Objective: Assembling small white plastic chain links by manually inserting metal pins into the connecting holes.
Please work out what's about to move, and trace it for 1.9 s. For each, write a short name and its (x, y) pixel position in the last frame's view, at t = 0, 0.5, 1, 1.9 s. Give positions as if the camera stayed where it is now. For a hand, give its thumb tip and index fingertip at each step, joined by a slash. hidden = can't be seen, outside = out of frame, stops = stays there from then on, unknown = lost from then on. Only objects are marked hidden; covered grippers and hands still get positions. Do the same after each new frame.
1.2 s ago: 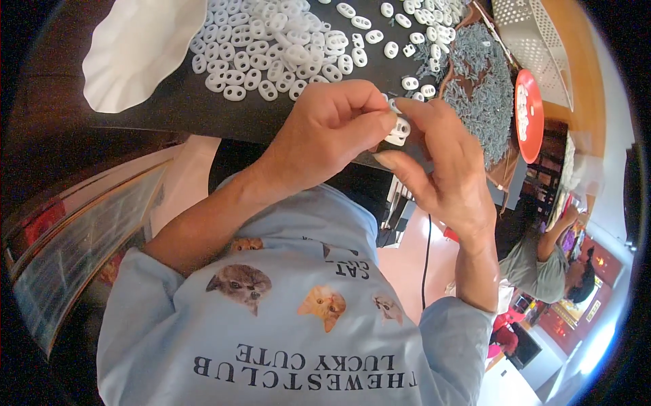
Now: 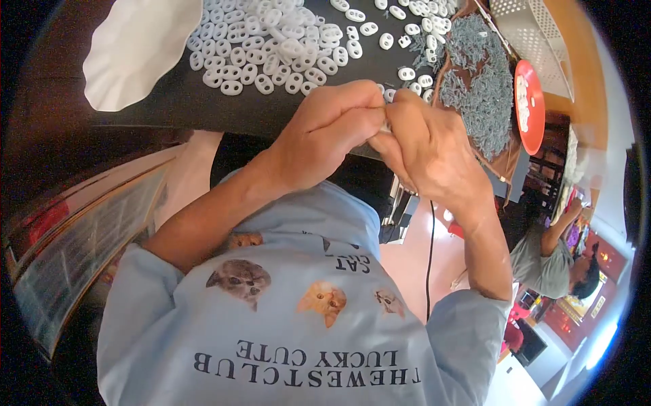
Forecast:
left hand: (378, 115)/(366, 135) (387, 125)/(379, 139) outside (385, 180)/(378, 178)
right hand: (380, 138)/(393, 117) (428, 127)/(421, 130) (535, 113)/(530, 119) outside

